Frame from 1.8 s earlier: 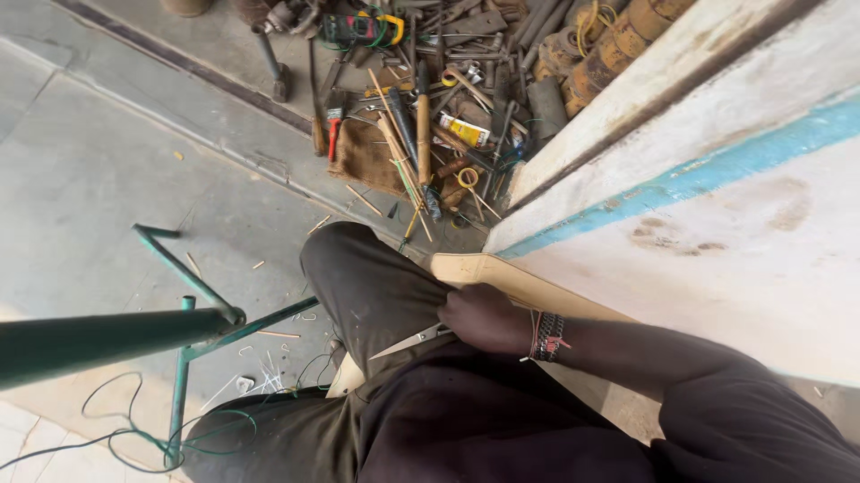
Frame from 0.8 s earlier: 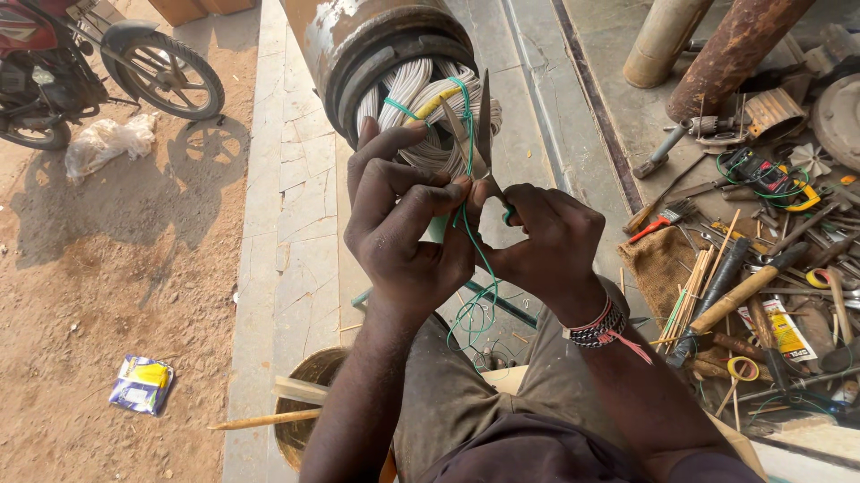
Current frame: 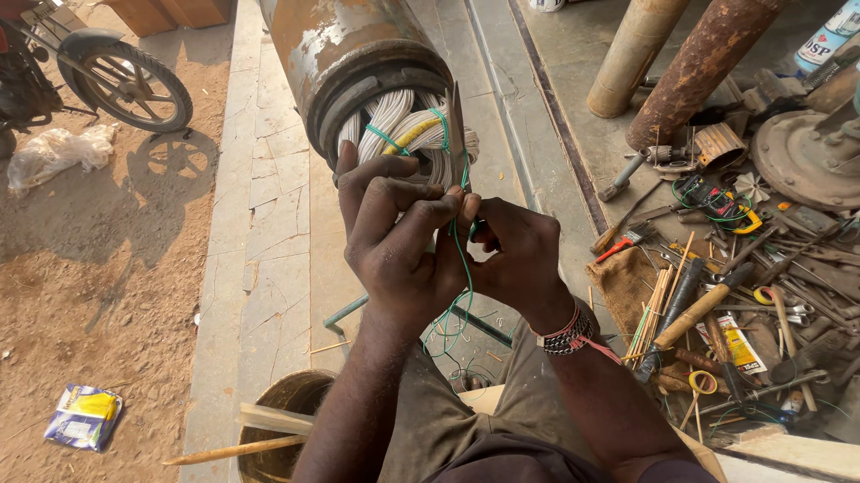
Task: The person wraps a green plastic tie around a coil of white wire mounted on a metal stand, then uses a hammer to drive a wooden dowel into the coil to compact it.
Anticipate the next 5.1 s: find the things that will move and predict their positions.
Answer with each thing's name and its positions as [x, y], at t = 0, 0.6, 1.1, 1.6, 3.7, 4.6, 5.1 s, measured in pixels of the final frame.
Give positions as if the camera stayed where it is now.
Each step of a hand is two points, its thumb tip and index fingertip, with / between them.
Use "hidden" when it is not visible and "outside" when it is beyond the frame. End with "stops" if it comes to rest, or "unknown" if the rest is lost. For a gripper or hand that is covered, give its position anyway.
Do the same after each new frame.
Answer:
green-handled scissors: [460, 168] [459, 172] [553, 363] [567, 456] [536, 476] hidden hidden
green plastic tie: [465, 268] [447, 274] [403, 317] [423, 324] [588, 365] [474, 112] [371, 130]
metal motor housing with white wire coil: [370, 81] [370, 81] [370, 81] [370, 81] [370, 81] [330, 16] [284, 61]
left hand: [472, 195]/[456, 207] [461, 205]/[448, 218] [445, 291]/[451, 255] [461, 272]/[484, 217] [369, 213]/[360, 157] [332, 163]/[308, 123] [314, 180]/[266, 158]
right hand: [446, 227]/[471, 219] [443, 228]/[470, 222] [570, 407]/[573, 382] outside outside [448, 109]/[442, 91] [321, 88]/[320, 74]

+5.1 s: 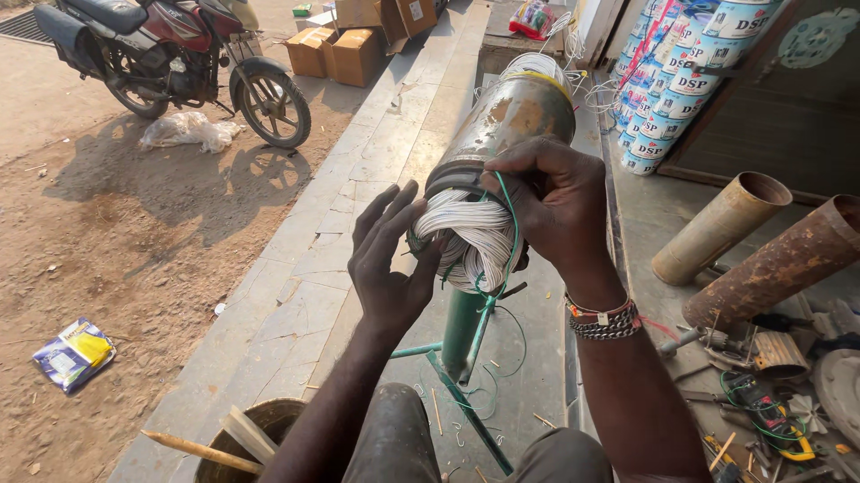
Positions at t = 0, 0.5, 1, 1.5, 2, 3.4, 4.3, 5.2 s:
green plastic tie: [513, 221] [446, 239] [465, 272] [456, 274] [504, 202] [464, 238] [444, 271] [448, 260]
metal motor housing with white wire coil: [497, 154] [481, 188] stops
left hand: [439, 240]/[415, 209] [453, 277]/[447, 265] [492, 281]/[482, 288] [472, 312]/[470, 294] [495, 250]/[509, 264] [466, 253]/[472, 254] [456, 283]/[450, 266] [455, 271]/[451, 258]
right hand: [487, 174]/[493, 165] [479, 203]/[485, 190] [489, 234]/[494, 203] [474, 443]/[472, 444] [588, 185]/[625, 195] [473, 196]/[473, 182] [461, 275]/[455, 263] [461, 263]/[460, 254]

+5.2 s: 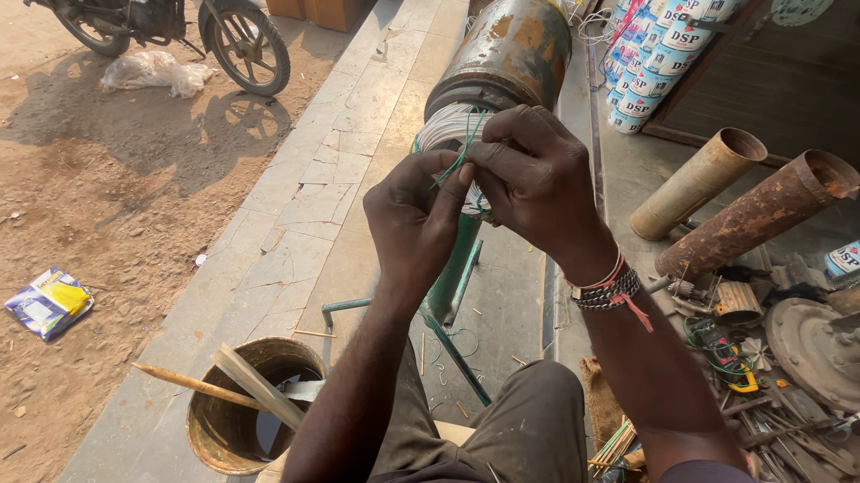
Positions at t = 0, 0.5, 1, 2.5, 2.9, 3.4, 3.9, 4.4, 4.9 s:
green plastic tie: [460, 158] [480, 171] [469, 121] [506, 161] [501, 181] [492, 157] [489, 172] [490, 168] [456, 150]
left hand: [465, 171]/[461, 160] [483, 206]/[496, 168] [472, 118]/[463, 112] [499, 261]/[498, 270] [489, 267]/[477, 285] [469, 198]/[454, 190] [479, 199]/[475, 178] [481, 192]/[467, 204] [449, 171]/[451, 171]
right hand: [471, 161]/[473, 148] [475, 214]/[474, 208] [460, 79]/[468, 86] [579, 125]/[560, 124] [565, 115]/[548, 122] [570, 131]/[551, 132] [481, 219]/[473, 224] [532, 195]/[529, 195] [485, 196]/[488, 193]

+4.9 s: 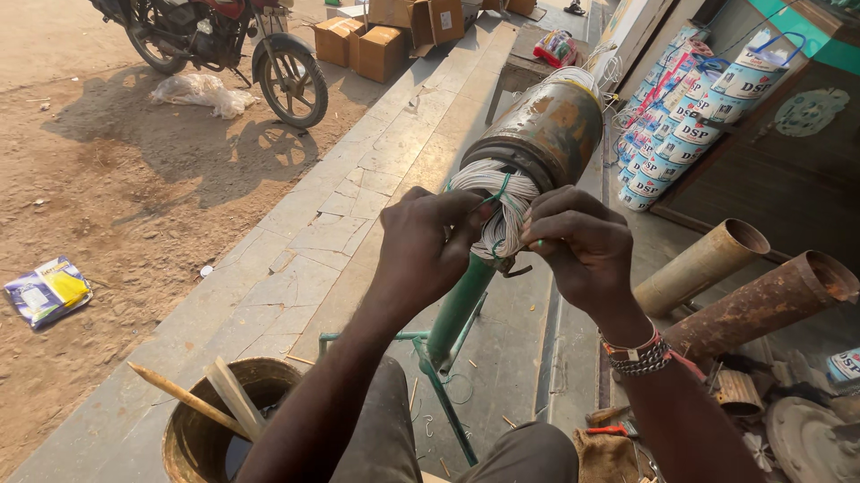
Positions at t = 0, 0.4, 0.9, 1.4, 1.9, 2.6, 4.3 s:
green plastic tie: [494, 197] [476, 205] [479, 166] [496, 209] [524, 197] [543, 217] [544, 242]
left hand: [485, 215]/[485, 215] [487, 222]/[501, 201] [487, 169]/[470, 150] [474, 208]/[485, 215] [502, 241]/[495, 255] [541, 292]/[509, 292] [589, 227]/[578, 216]
right hand: [517, 241]/[520, 238] [480, 175]/[468, 178] [488, 134]/[488, 126] [503, 216]/[501, 190] [561, 140]/[563, 137] [565, 259]/[566, 253] unknown

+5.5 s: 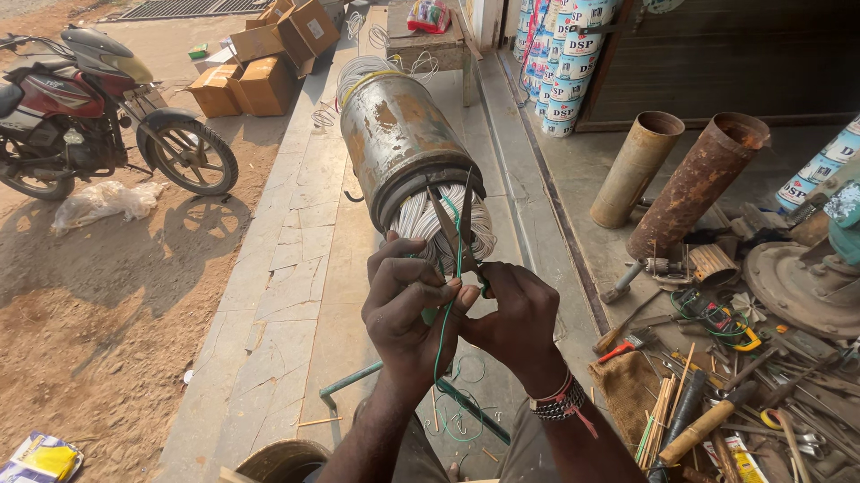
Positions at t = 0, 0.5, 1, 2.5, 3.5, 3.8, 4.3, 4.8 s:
green-handled scissors: [465, 247] [521, 298] outside hidden hidden hidden hidden hidden
green plastic tie: [451, 298] [421, 327] [454, 349] [567, 254] [398, 283] [409, 242] [432, 257] [448, 287]
metal motor housing with white wire coil: [403, 150] [403, 150] [403, 150] [431, 144] [398, 156] stops
left hand: [475, 286]/[454, 295] [465, 311]/[451, 298] [489, 307]/[499, 255] [480, 233]/[466, 189] [403, 193]/[394, 157] [374, 183]/[381, 189] [397, 209]/[411, 199] [440, 271]/[452, 218]
right hand: [450, 293]/[477, 276] [493, 339]/[513, 322] outside [552, 207]/[545, 205] [430, 167]/[434, 162] [448, 189]/[444, 163] [422, 267]/[416, 264] [552, 355]/[550, 330]

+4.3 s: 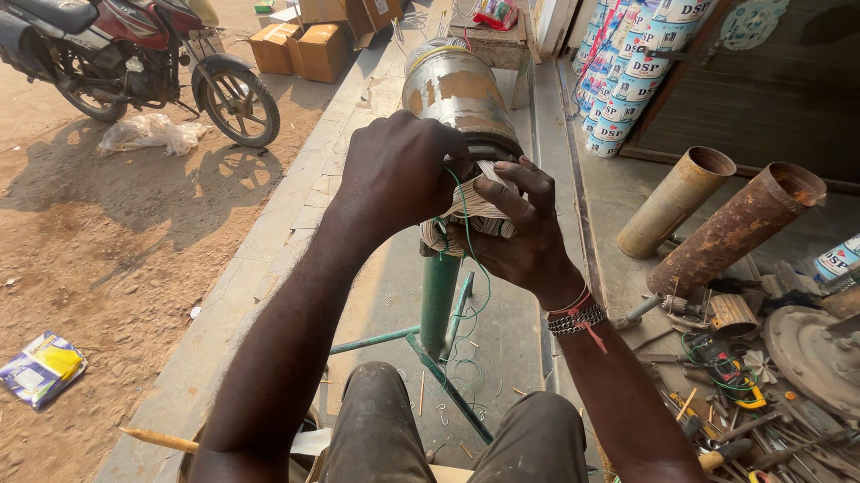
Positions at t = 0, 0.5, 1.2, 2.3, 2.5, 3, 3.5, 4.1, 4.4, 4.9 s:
green plastic tie: [466, 228] [484, 247] [330, 252] [400, 251] [413, 218] [390, 247] [406, 213] [397, 242] [377, 256] [394, 195]
left hand: [443, 176]/[458, 169] [477, 234]/[500, 184] [399, 169]/[402, 168] [408, 168]/[410, 161] [410, 157]/[419, 158] [432, 173]/[429, 172] [433, 148]/[424, 146] [374, 193]/[377, 188] [424, 221]/[430, 205] [384, 167]/[374, 155]
right hand: [455, 236]/[452, 230] [572, 325]/[574, 302] [455, 175]/[458, 154] [447, 158]/[449, 142] [481, 195]/[479, 181] [443, 237]/[436, 231] [438, 214]/[433, 203] [431, 271]/[434, 252] [411, 233]/[410, 203] [367, 115]/[379, 131]

